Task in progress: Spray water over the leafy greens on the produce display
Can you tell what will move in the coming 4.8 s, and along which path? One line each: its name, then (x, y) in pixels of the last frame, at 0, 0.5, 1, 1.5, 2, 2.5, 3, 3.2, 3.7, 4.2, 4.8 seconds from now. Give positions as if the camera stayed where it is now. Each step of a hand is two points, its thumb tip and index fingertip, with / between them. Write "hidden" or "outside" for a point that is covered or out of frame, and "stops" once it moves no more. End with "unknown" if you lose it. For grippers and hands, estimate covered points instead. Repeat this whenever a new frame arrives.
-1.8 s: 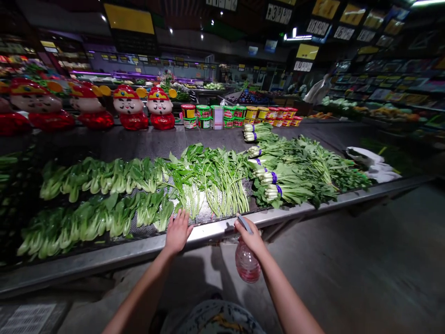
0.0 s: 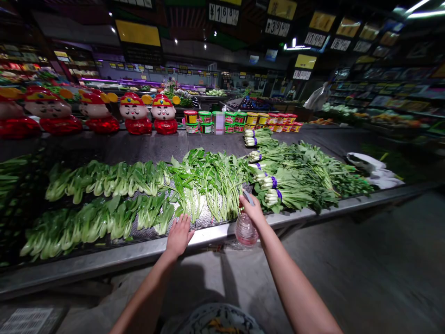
clear pink spray bottle: (247, 226) (242, 212) (233, 214) (229, 229) (228, 250) (227, 262) (212, 261) (199, 254) (197, 246) (208, 245) (224, 242)
left hand: (193, 230)/(191, 217) (193, 231)/(191, 218) (194, 230)/(191, 218) (188, 230)/(185, 218) (178, 234)/(173, 223) (174, 235)/(170, 223) (165, 237)/(162, 225) (159, 235)/(156, 223) (154, 235)/(153, 222) (166, 228)/(167, 216) (181, 226)/(182, 214)
right hand: (240, 195)/(238, 197) (233, 182)/(230, 182) (217, 185)/(216, 185) (214, 200)/(212, 201) (210, 220)/(209, 222) (207, 229)/(205, 231) (197, 227)/(196, 226) (187, 220)/(188, 221) (188, 211)/(189, 212) (203, 210)/(203, 210) (219, 206)/(218, 209)

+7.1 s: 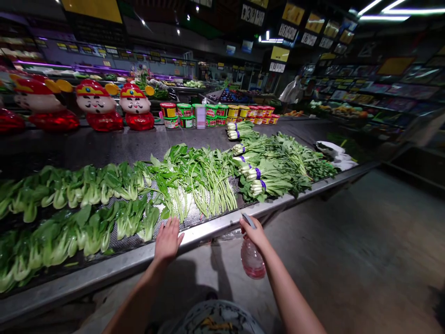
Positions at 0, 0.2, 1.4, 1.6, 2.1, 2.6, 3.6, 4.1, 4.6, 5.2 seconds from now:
clear pink spray bottle: (252, 254) (249, 247) (215, 224) (212, 232) (208, 260) (194, 276) (155, 293) (140, 302) (129, 271) (122, 268)
left hand: (182, 233)/(180, 220) (182, 233)/(180, 220) (161, 239)/(158, 226) (160, 241)/(157, 228) (154, 245)/(153, 230) (147, 249)/(146, 233) (131, 255)/(132, 238) (117, 261)/(120, 243) (84, 268)/(87, 250) (77, 271)/(83, 253)
right hand: (241, 218)/(243, 228) (239, 213)/(238, 219) (202, 193)/(200, 193) (198, 200)/(198, 203) (196, 223)/(196, 226) (180, 236)/(181, 235) (141, 252)/(144, 254) (132, 252)/(136, 254) (118, 226)/(128, 220) (112, 224)/(118, 228)

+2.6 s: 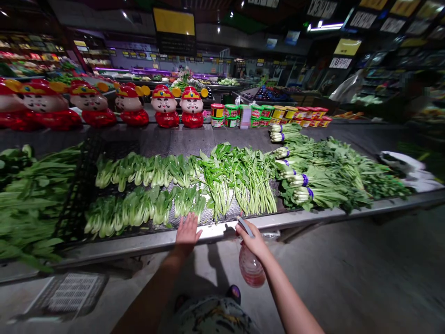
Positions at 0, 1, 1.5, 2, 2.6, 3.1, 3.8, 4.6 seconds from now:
clear pink spray bottle: (251, 262) (218, 266) (209, 269) (203, 243) (198, 239) (200, 259) (197, 271) (179, 237)
left hand: (201, 230)/(198, 216) (188, 232)/(187, 218) (179, 233)/(179, 219) (157, 232)/(158, 219) (153, 234)/(155, 221) (153, 234)/(154, 222) (153, 235)/(155, 222) (133, 237)/(131, 226)
right hand: (237, 225)/(235, 224) (205, 231)/(206, 233) (200, 228)/(200, 231) (194, 205)/(196, 203) (191, 204)/(191, 208) (193, 221)/(195, 229) (190, 230)/(191, 233) (171, 201)/(173, 205)

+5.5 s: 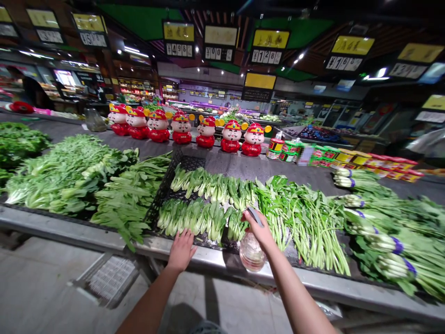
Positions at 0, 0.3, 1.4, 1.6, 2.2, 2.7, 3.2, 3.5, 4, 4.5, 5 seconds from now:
clear pink spray bottle: (252, 248) (246, 247) (238, 247) (234, 246) (228, 242) (220, 237) (217, 234) (216, 233) (219, 251) (215, 264) (217, 271)
left hand: (196, 246)/(195, 234) (195, 247)/(195, 234) (185, 243)/(183, 230) (185, 243)/(183, 230) (179, 243)/(176, 230) (176, 245)/(173, 231) (176, 246)/(174, 231) (175, 246)/(174, 231) (175, 246)/(174, 231) (174, 248)/(172, 232) (173, 249)/(172, 233)
right hand: (245, 212)/(242, 210) (241, 211)/(238, 209) (229, 210)/(226, 213) (225, 209)/(224, 215) (220, 205)/(217, 207) (210, 203)/(209, 203) (209, 202)/(208, 200) (209, 200)/(209, 200) (207, 216)/(207, 221) (200, 228)/(201, 234) (202, 234)/(201, 236)

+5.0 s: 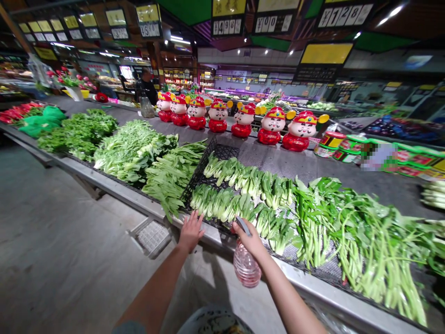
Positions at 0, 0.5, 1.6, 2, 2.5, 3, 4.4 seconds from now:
clear pink spray bottle: (246, 262) (258, 275) (298, 309) (308, 313) (309, 281) (312, 276) (378, 315)
left hand: (203, 229)/(203, 215) (205, 229)/(203, 215) (233, 235)/(234, 220) (238, 236)/(238, 222) (245, 238)/(246, 224) (251, 240)/(252, 227) (268, 252)/(266, 237)
right hand: (234, 222)/(232, 224) (246, 232)/(243, 237) (282, 252)/(278, 259) (297, 255)/(290, 257) (304, 234)/(298, 230) (310, 228)/(303, 232) (371, 259)/(355, 258)

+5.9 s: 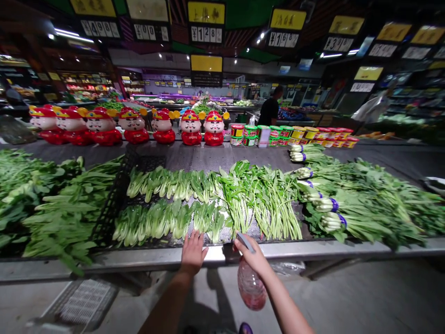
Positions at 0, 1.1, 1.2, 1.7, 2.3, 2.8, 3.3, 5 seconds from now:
clear pink spray bottle: (250, 281) (276, 254) (276, 254) (292, 246) (314, 252) (330, 255) (344, 265) (337, 291)
left hand: (206, 247)/(203, 233) (223, 239)/(219, 226) (225, 239)/(221, 226) (233, 239)/(230, 225) (244, 241)/(242, 228) (247, 246)/(245, 232) (247, 246)/(244, 232) (243, 247)/(237, 231)
right hand: (236, 238)/(233, 243) (267, 218)/(263, 216) (267, 216)/(263, 215) (286, 210)/(282, 208) (310, 213)/(303, 216) (325, 217)/(317, 217) (335, 224)/(326, 224) (315, 244)/(308, 246)

